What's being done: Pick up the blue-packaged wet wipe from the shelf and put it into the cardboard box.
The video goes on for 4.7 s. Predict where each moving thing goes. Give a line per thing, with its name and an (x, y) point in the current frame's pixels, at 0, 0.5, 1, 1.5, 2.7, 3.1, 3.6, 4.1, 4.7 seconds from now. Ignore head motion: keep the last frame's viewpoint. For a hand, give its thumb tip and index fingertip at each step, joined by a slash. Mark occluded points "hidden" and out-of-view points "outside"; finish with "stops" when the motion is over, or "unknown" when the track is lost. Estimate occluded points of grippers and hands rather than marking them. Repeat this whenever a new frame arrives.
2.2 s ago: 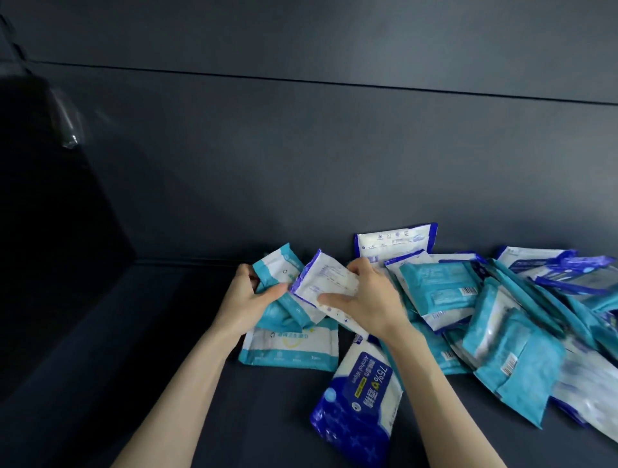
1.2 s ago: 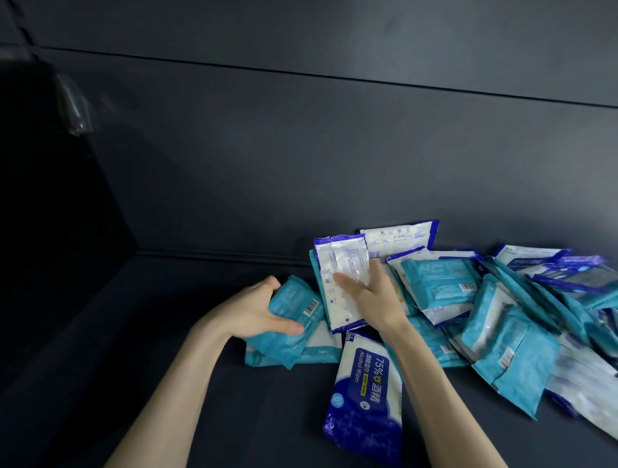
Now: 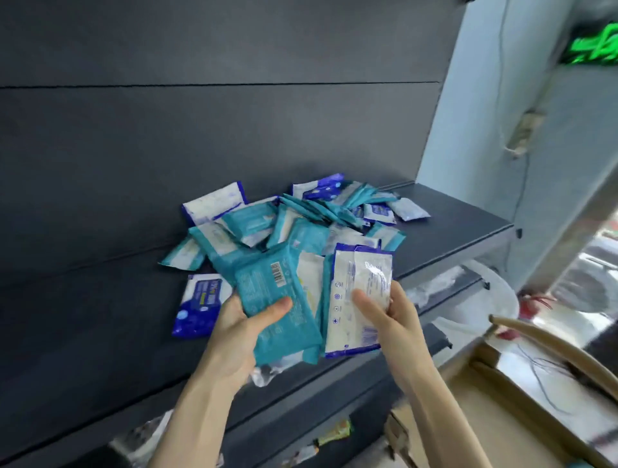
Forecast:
teal wet wipe packs: (278, 304) outside outside outside outside stops
white-blue and teal wipe packs: (357, 300) outside outside outside outside outside stops
blue alcohol wipe pack: (201, 306) (201, 306) (201, 306) (201, 306) (201, 306) (201, 306) (201, 306) (201, 306) (215, 305)
left hand: (291, 304)/(290, 284) outside outside outside outside outside/(616, 429) outside (229, 463)/(218, 427) (218, 294)/(180, 282)
right hand: (356, 292)/(358, 279) outside outside outside outside outside outside (295, 423)/(292, 402) (228, 268)/(231, 250)

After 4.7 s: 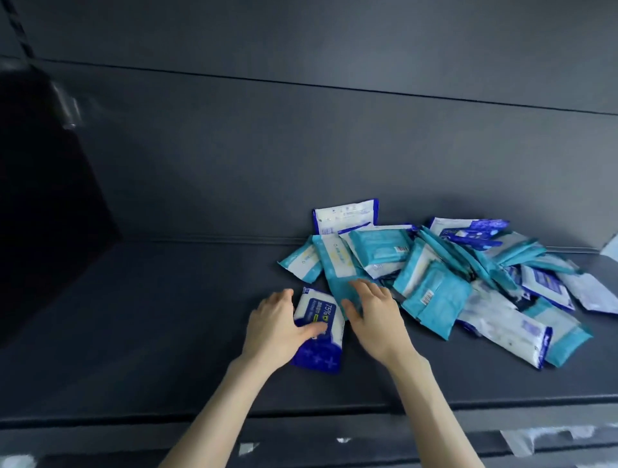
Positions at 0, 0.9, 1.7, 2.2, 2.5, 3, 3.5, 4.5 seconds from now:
blue alcohol wipe pack: (319, 330) (286, 268) (276, 267) (278, 271) (373, 298) outside outside outside
teal wet wipe packs: (343, 270) (346, 288) (317, 274) (325, 281) (446, 329) outside hidden outside
left hand: (327, 321)/(292, 291) (288, 257)/(283, 259) (289, 256)/(290, 249) (290, 261)/(292, 253) (386, 287)/(385, 267) outside outside outside
right hand: (344, 296)/(350, 274) (327, 268)/(356, 260) (311, 255)/(327, 252) (318, 258)/(328, 252) (463, 312)/(474, 301) unknown

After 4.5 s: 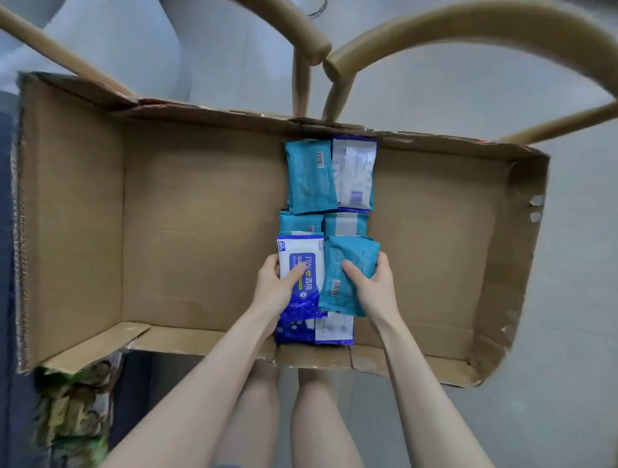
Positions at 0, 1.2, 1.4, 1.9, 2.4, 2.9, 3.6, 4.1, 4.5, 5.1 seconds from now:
blue alcohol wipe pack: (300, 276) (298, 323) (294, 335) stops
teal wet wipe packs: (348, 275) (334, 314) (337, 318) stops
left hand: (304, 260)/(294, 255) (286, 313)/(282, 303) (268, 321)/(263, 302) unknown
right hand: (345, 260)/(357, 253) (341, 308)/(351, 290) (325, 313)/(331, 287) unknown

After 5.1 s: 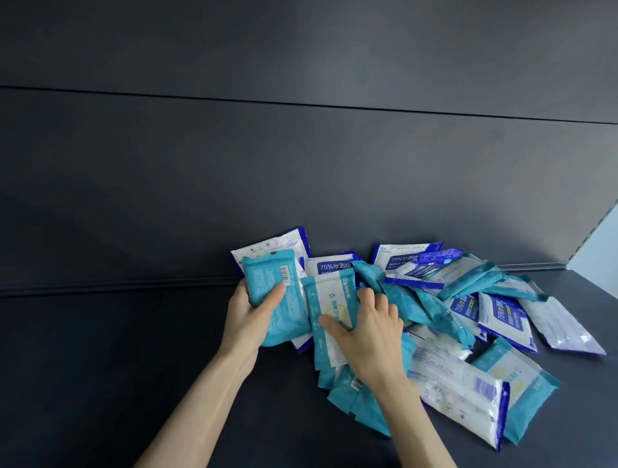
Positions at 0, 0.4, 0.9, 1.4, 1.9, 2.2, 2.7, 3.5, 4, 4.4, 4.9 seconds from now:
teal and white-blue wipe packs: (276, 296) (271, 294) (270, 271) (276, 270) (280, 320) outside hidden outside outside outside outside
white-striped teal and blue wipe packs: (333, 314) (328, 295) (346, 278) (341, 279) (379, 330) outside hidden hidden outside outside outside
left hand: (284, 283)/(277, 273) (274, 280)/(276, 273) (276, 256)/(267, 249) (277, 259)/(264, 259) (285, 304)/(287, 276) outside/(408, 437) unknown
right hand: (320, 309)/(355, 293) (315, 294)/(324, 279) (333, 274)/(344, 263) (335, 268)/(343, 261) (384, 314)/(387, 287) outside unknown

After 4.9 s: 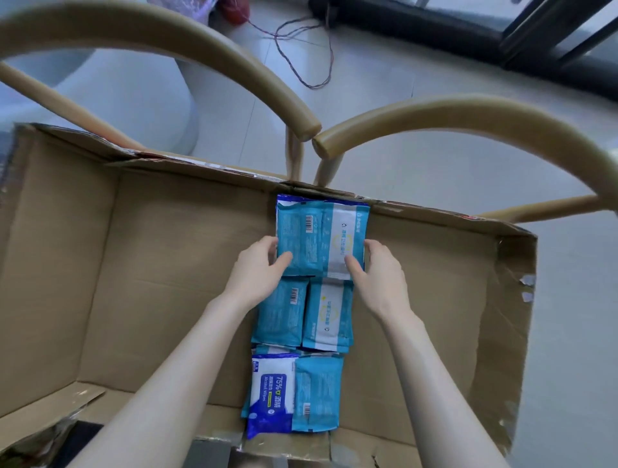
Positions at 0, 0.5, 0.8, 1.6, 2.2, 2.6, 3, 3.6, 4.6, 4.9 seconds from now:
left hand: (290, 248)/(284, 235) outside unknown
right hand: (349, 251)/(362, 236) outside unknown

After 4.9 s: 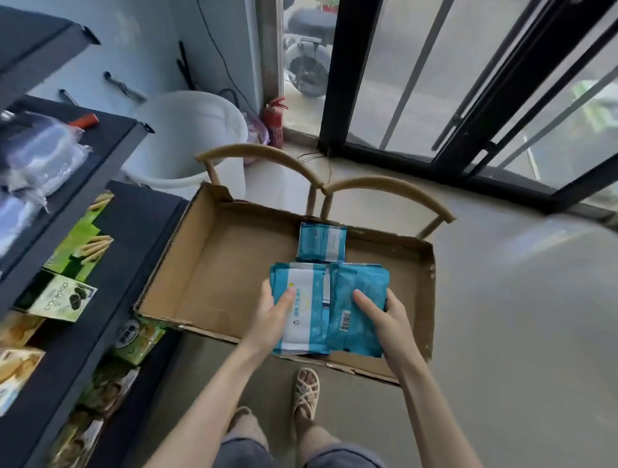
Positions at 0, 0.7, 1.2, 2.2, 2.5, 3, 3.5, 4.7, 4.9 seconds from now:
white-striped teal wipe packs: (298, 308) (303, 280) (301, 283) (312, 277) (312, 277) hidden hidden hidden hidden
teal wet wipe packs: (357, 309) (331, 275) (326, 279) (327, 284) (327, 284) hidden hidden hidden hidden
left hand: (293, 285)/(293, 279) (302, 267)/(297, 265) (303, 269)/(296, 266) (183, 305)/(178, 297) outside outside outside outside outside
right hand: (353, 292)/(355, 284) (328, 269)/(334, 269) (323, 273)/(340, 269) (211, 280)/(212, 268) outside outside outside outside outside

